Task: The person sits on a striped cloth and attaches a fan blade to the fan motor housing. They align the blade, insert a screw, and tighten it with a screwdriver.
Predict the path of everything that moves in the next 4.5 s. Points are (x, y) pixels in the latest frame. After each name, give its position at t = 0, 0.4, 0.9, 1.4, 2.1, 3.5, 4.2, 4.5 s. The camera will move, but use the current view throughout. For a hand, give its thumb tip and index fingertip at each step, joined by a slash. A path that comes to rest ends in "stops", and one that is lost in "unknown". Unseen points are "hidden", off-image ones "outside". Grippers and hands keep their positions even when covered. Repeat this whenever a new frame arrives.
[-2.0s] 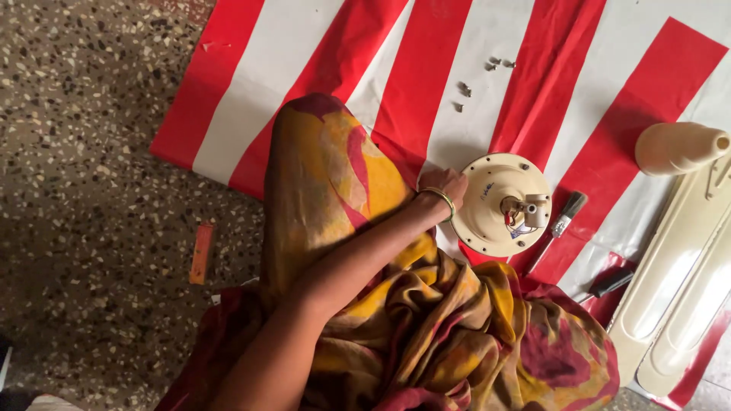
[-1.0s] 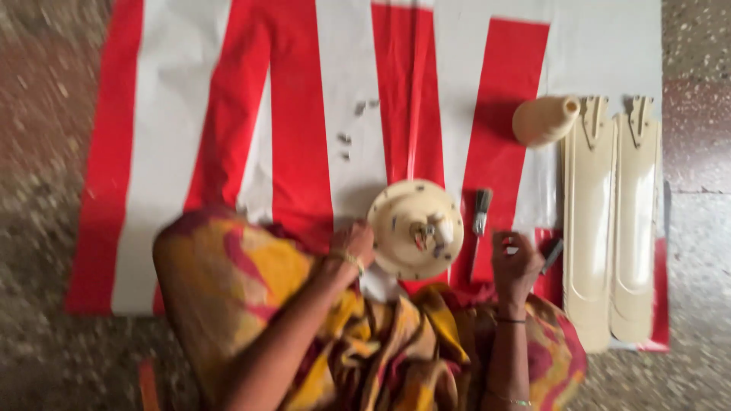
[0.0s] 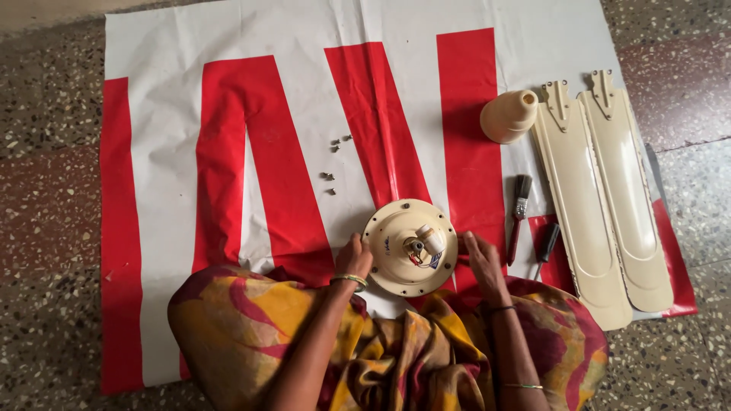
cream round fan motor housing: (409, 248) (418, 245) (420, 228) (414, 228) (410, 217) (415, 208) stops
left hand: (367, 243)/(362, 242) (373, 230)/(370, 236) (378, 211)/(382, 199) (367, 208)/(374, 216) (362, 221)/(367, 218) (374, 222)/(374, 222) stops
right hand: (470, 232)/(458, 233) (477, 237)/(455, 238) (467, 242)/(456, 231) (465, 248)/(453, 245) (444, 265)/(443, 262) (437, 264)/(437, 260) (443, 256)/(444, 253) (445, 256)/(446, 251)

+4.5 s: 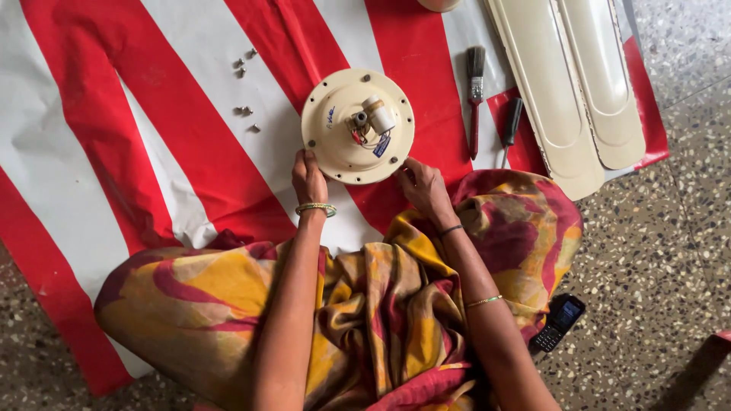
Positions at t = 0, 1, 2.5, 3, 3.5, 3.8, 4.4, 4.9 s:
red-handled paintbrush: (475, 99) (475, 99) (475, 99) (475, 99) (475, 99) (472, 97) (427, 48) (427, 48)
black-handled screwdriver: (512, 128) (512, 128) (512, 128) (512, 128) (512, 128) (512, 128) (512, 128) (493, 109)
left hand: (307, 151)/(318, 150) (305, 155)/(305, 138) (312, 151)/(317, 149) (311, 151)/(319, 150) stops
right hand: (399, 172)/(400, 166) (402, 171)/(403, 169) (399, 173)/(400, 168) (399, 173)/(400, 168) (414, 159)/(414, 153) (462, 126)/(476, 114) (472, 110)/(490, 98) (489, 127)/(502, 117)

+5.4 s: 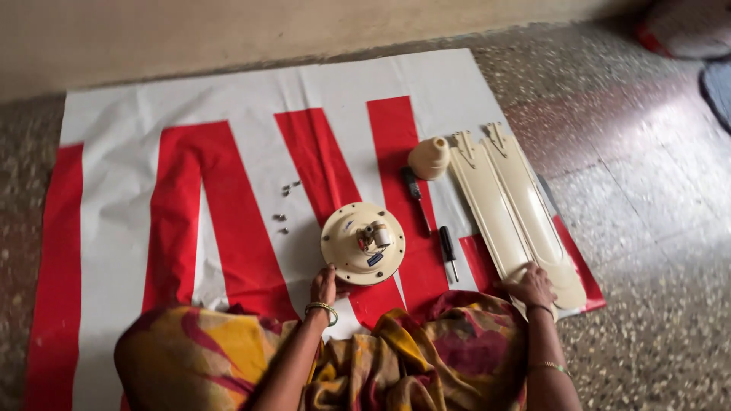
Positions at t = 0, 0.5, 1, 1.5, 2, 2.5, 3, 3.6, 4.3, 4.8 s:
black-handled screwdriver: (449, 250) (449, 250) (448, 240) (446, 231) (437, 214) stops
left hand: (332, 265)/(340, 270) (353, 273)/(361, 282) (355, 282)/(361, 288) (362, 286)/(369, 292) (367, 294)/(374, 299) (369, 279)/(375, 284) (366, 283)/(372, 287) stops
right hand: (492, 285)/(528, 262) (487, 276)/(517, 251) (446, 254)/(454, 248) (447, 242)/(450, 233) (435, 241)/(449, 223) outside outside outside (453, 261)/(458, 250) (428, 233)/(441, 221)

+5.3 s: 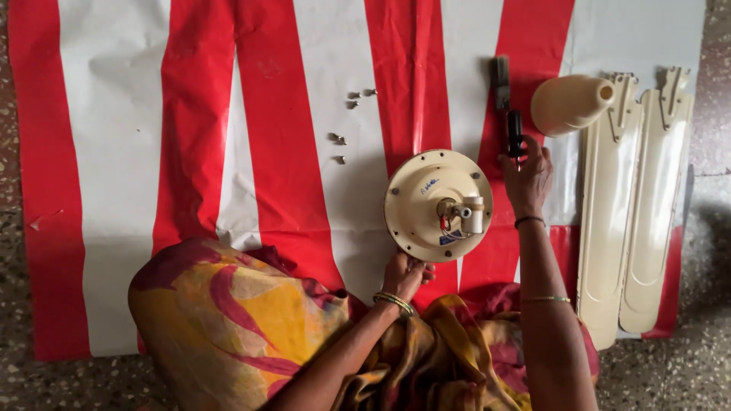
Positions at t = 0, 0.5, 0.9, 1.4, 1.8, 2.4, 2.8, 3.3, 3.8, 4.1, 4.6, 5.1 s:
red-handled paintbrush: (504, 106) (489, 85) stops
black-handled screwdriver: (515, 138) (502, 111) stops
cream fan blade: (607, 211) (607, 211) (610, 215) (602, 216) (604, 231) (663, 341) (596, 371) (522, 409) (539, 397) (603, 371) (609, 243) (625, 247)
left hand: (423, 256)/(427, 258) (420, 256)/(423, 256) (423, 264)/(427, 268) (421, 259)/(426, 259) (425, 258)/(429, 257) (420, 250)/(414, 246) (438, 273)/(440, 284) (436, 276)/(441, 283) (437, 273)/(432, 283) (465, 282)/(466, 286) (444, 277)/(443, 279) (437, 273)/(440, 277)
right hand: (502, 158)/(522, 138) (558, 229)/(601, 212) (580, 269)/(643, 259) (574, 281)/(639, 263) (578, 286)/(643, 262) (638, 394)/(718, 372) outside outside outside (630, 406)/(621, 383) (605, 260)/(599, 250) (596, 252)/(592, 245)

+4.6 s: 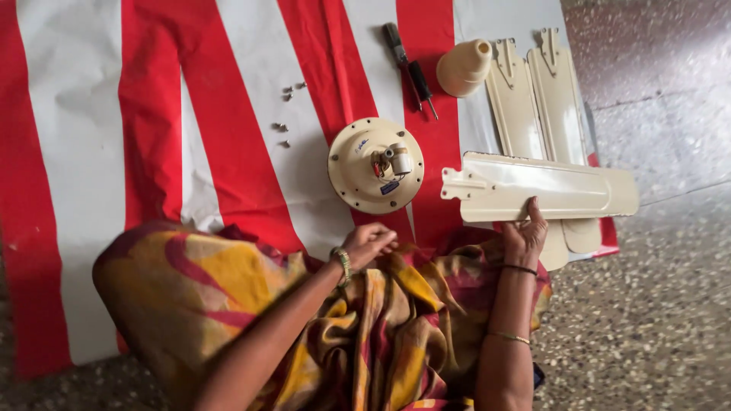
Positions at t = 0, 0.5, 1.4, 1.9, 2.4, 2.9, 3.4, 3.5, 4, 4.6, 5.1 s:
cream fan blade: (543, 190) (561, 189) (531, 189) (526, 189) (526, 190) (527, 188) (527, 188) (527, 188) (529, 184) (537, 186) (552, 185)
right hand: (536, 199)/(531, 193) (529, 196)/(526, 192) (511, 194)/(507, 193) (505, 195)/(502, 195) (504, 194)/(501, 196) (504, 192)/(502, 196) (505, 191)/(502, 194) (505, 192)/(502, 194) (472, 198)/(466, 201) (432, 206)/(445, 187) (447, 202)/(456, 176)

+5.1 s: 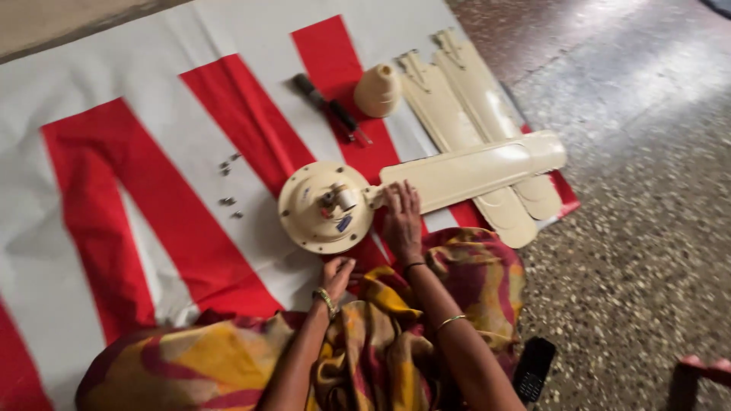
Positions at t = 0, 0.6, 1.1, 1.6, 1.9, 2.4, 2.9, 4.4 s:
left hand: (352, 260)/(355, 261) (350, 259)/(354, 261) (349, 258)/(353, 260) (347, 256)/(352, 259) (345, 251)/(349, 258) (324, 242)/(326, 249) (323, 244)/(322, 242) (320, 245)/(318, 241)

